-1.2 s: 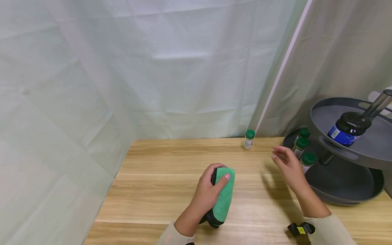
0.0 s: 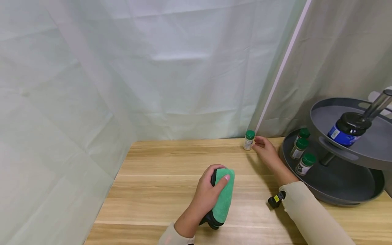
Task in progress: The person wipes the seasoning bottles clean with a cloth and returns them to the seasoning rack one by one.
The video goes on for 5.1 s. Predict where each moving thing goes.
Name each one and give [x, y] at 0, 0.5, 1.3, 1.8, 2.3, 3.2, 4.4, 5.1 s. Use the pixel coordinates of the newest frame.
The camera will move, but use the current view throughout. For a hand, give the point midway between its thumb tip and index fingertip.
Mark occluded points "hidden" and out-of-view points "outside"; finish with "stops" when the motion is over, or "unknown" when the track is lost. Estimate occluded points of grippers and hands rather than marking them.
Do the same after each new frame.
green and black cloth: [222, 197] [221, 198] [221, 197] [220, 197] [220, 196] [216, 191] stops
green-capped seasoning bottle with pale powder: [249, 140] [249, 140] [251, 141] [247, 145] [245, 155] [238, 168] [239, 178] [241, 174]
left hand: [222, 172] [221, 172] [221, 171] [220, 171] [219, 170] [214, 166] [214, 168] [217, 171]
right hand: [248, 141] [244, 140] [245, 141] [241, 147] [237, 156] [230, 169] [227, 179] [229, 175]

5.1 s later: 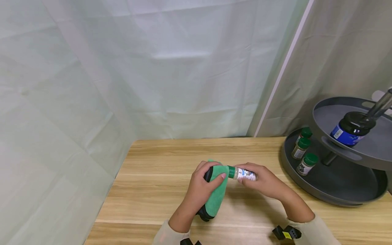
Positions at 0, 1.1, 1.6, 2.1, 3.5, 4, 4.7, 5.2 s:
green-capped seasoning bottle with pale powder: [242, 174] [240, 178] [239, 180] [242, 173] [240, 178] [241, 170] [235, 179] [238, 171]
right hand: [230, 175] [229, 180] [227, 181] [230, 174] [228, 179] [230, 171] [227, 173] [233, 164]

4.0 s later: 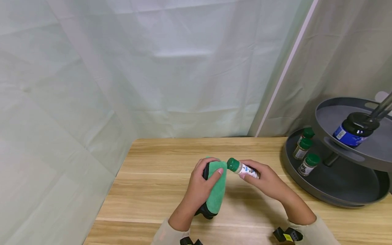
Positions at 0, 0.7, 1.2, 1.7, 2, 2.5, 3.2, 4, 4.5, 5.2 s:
green and black cloth: [215, 189] [219, 192] [221, 195] [221, 195] [219, 190] [219, 190] [221, 193] [217, 188] [222, 193] [219, 190]
green-capped seasoning bottle with pale powder: [243, 169] [236, 178] [240, 171] [239, 169] [234, 174] [234, 174] [237, 166] [231, 175] [238, 166] [232, 170]
left hand: [215, 165] [218, 167] [223, 171] [222, 170] [216, 165] [215, 164] [220, 168] [213, 163] [220, 168] [215, 164]
right hand: [232, 170] [228, 172] [234, 164] [234, 162] [228, 167] [226, 170] [234, 161] [223, 171] [231, 162] [224, 169]

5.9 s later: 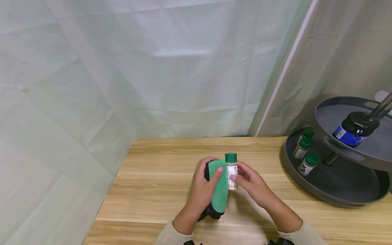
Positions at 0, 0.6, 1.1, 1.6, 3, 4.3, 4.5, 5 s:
green-capped seasoning bottle with pale powder: [232, 171] [237, 167] [231, 175] [235, 170] [234, 173] [232, 178] [233, 173] [242, 161]
right hand: [223, 169] [228, 163] [221, 172] [227, 165] [225, 169] [222, 174] [225, 169] [235, 160]

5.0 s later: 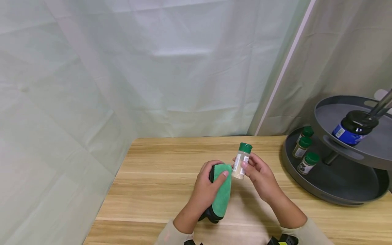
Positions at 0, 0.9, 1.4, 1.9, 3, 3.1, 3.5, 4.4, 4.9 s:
left hand: [219, 167] [226, 172] [222, 169] [223, 171] [224, 171] [224, 172] [221, 170] stops

